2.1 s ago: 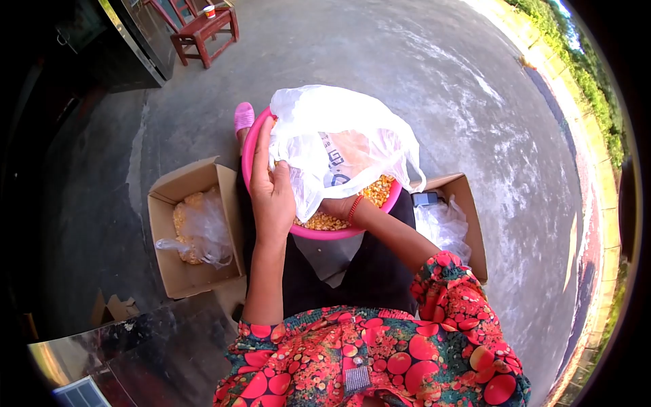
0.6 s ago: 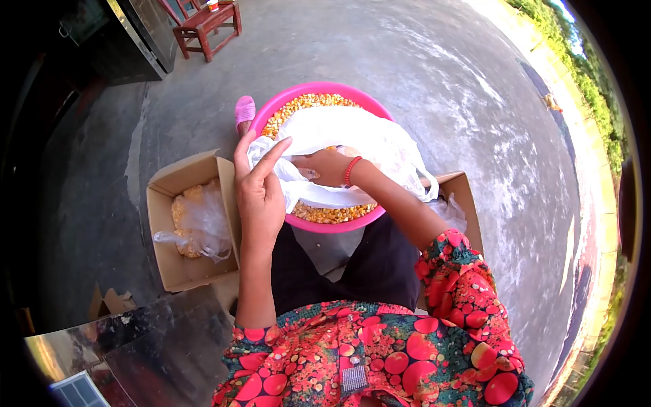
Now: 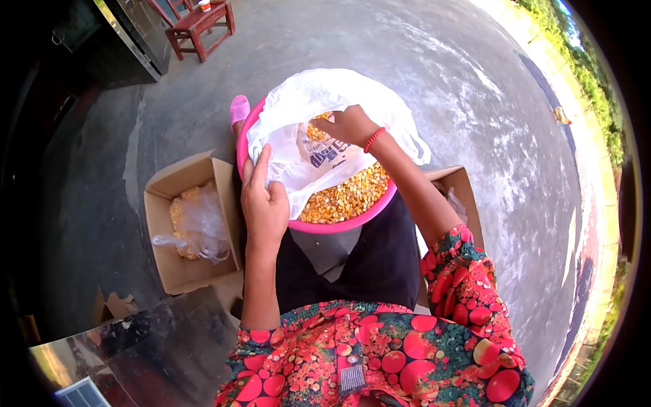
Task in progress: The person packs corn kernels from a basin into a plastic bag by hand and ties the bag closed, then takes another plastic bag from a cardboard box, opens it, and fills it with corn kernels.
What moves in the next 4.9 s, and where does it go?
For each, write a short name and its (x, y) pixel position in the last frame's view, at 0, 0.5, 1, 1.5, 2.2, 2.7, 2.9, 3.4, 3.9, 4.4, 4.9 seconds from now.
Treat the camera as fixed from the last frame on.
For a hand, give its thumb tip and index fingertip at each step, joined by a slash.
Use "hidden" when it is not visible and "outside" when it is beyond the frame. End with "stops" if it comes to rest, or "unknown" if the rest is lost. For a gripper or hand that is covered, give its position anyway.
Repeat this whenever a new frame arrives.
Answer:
white plastic bag: (328, 134) (333, 132) (332, 128) (332, 122) (329, 127) (326, 134) (327, 132) (327, 134) (326, 131) (319, 117) (321, 124)
handful of corn kernels: (320, 127) hidden hidden hidden (337, 134) hidden hidden hidden hidden (331, 179) (339, 122)
left hand: (267, 183)/(269, 146) (284, 172)/(276, 134) (292, 159)/(289, 126) (290, 145)/(284, 116) (293, 169)/(279, 133) (273, 175)/(261, 132) (283, 170)/(274, 130) (282, 168)/(274, 125) (281, 165)/(272, 124) (279, 145)/(266, 110) (281, 167)/(270, 129)
right hand: (314, 129)/(327, 125) (327, 203)/(315, 189) (322, 203)/(316, 190) (319, 188)/(311, 175) (328, 115)/(319, 129) (337, 147)/(330, 140) (328, 209)/(317, 213) (283, 197)/(268, 183) (310, 197)/(301, 180) (322, 174)/(323, 181) (324, 104)/(324, 124)

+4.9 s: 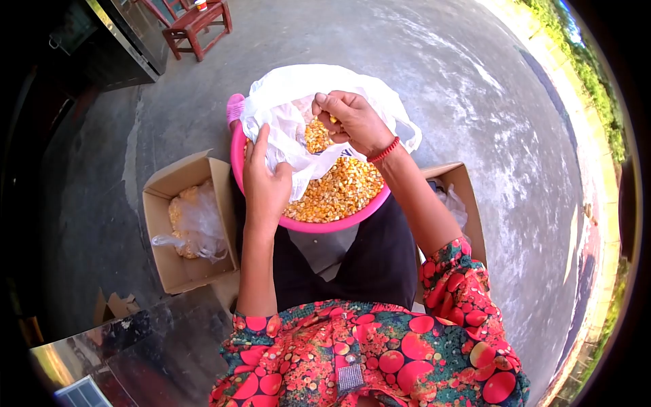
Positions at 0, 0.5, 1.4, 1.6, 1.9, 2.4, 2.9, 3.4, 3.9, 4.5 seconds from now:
white plastic bag: (315, 120) (316, 123) (318, 128) (312, 123) (310, 120) (312, 127) (305, 143) (304, 129) (312, 132) (313, 133)
handful of corn kernels: (333, 118) hidden hidden hidden (330, 190) hidden hidden hidden hidden hidden
right hand: (318, 100)/(317, 120) (323, 184)/(317, 190) (315, 183)/(308, 174) (310, 179)/(304, 174) (315, 177)/(316, 191) (313, 128)/(307, 118) (333, 113)/(310, 88) (329, 82)/(316, 73) (328, 120)/(307, 107) (336, 111)/(325, 96)

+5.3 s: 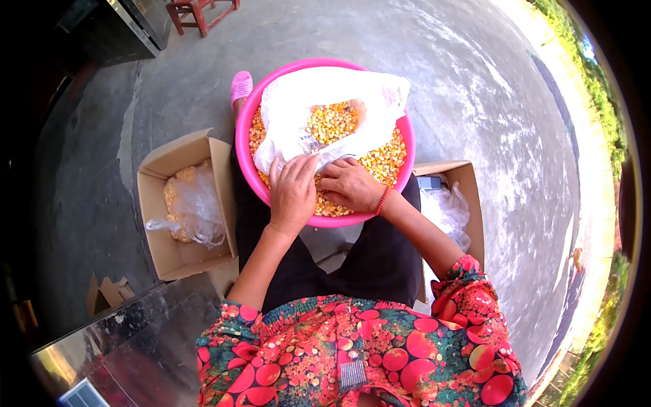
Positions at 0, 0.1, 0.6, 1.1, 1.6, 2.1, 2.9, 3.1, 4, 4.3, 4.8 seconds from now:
handful of corn kernels: hidden hidden (336, 171) (332, 119) hidden hidden (333, 132) hidden hidden hidden (336, 124)
left hand: (312, 179)/(317, 158) (314, 178)/(315, 150) (318, 180)/(320, 161) (322, 184)/(328, 171) (321, 183)/(324, 172) (318, 183)/(321, 172) (320, 184)/(323, 177) (319, 183)/(322, 177) (315, 185)/(319, 175) stops
right hand: (328, 198)/(322, 188) (329, 195)/(327, 187) (330, 169)/(331, 167) (317, 116)/(317, 116) (355, 175)/(355, 170) (329, 183)/(327, 180) (328, 129)/(322, 123) (335, 152)/(329, 144) (322, 189)/(327, 183) (327, 188)/(332, 186) (328, 117)/(324, 124)

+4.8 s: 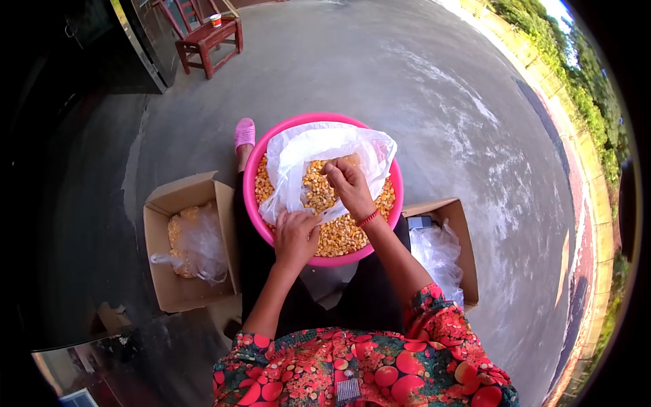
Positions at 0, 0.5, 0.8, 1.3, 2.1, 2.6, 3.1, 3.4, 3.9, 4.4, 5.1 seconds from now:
handful of corn kernels: (335, 175) hidden hidden hidden (327, 185) (330, 207) (334, 226) (343, 210) (341, 186) (339, 205) (336, 228)
right hand: (328, 169)/(324, 175) (347, 224)/(345, 219) (320, 234)/(321, 222) (329, 224)/(328, 222) (320, 185)/(315, 185) (325, 238)/(321, 230) (328, 226)/(327, 223) (331, 207)/(336, 214) (330, 183)/(334, 186) (340, 222)/(346, 219) (327, 221)/(325, 227)

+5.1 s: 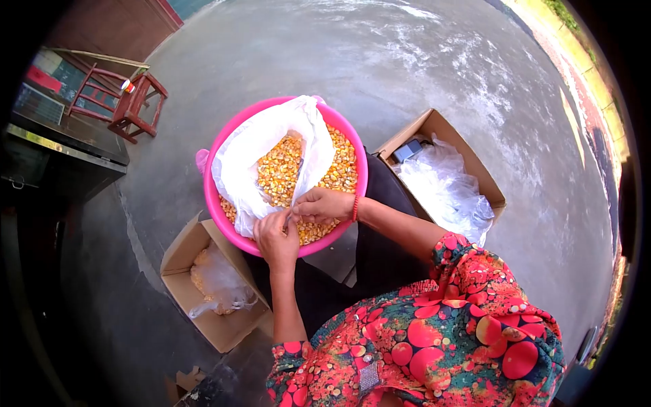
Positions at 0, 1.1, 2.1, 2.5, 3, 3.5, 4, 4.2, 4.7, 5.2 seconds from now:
handful of corn kernels: (307, 212) hidden (277, 168) (284, 178) (293, 190) (302, 202) (291, 165) hidden hidden hidden
right hand: (294, 211)/(298, 216) (303, 226)/(294, 219) (266, 178)/(271, 182) (288, 209)/(289, 207) (305, 220)/(305, 215) (295, 211)/(299, 207) (285, 171)/(282, 169) (312, 176)/(306, 171) (320, 182)/(311, 181) (288, 194)/(287, 190)

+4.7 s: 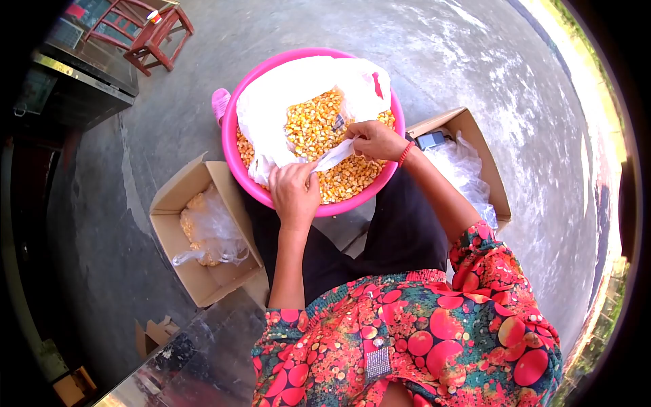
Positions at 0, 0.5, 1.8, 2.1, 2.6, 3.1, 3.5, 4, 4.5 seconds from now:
handful of corn kernels: hidden hidden (317, 112) (322, 126) (329, 148) (336, 168) (306, 108) hidden hidden
right hand: (355, 143)/(345, 139) (325, 145)/(324, 141) (302, 116)/(309, 121) (309, 125)/(309, 120) (325, 179)/(329, 169) (323, 165)/(325, 170) (297, 106)/(298, 109) (322, 182)/(318, 180) (320, 187)/(321, 180)

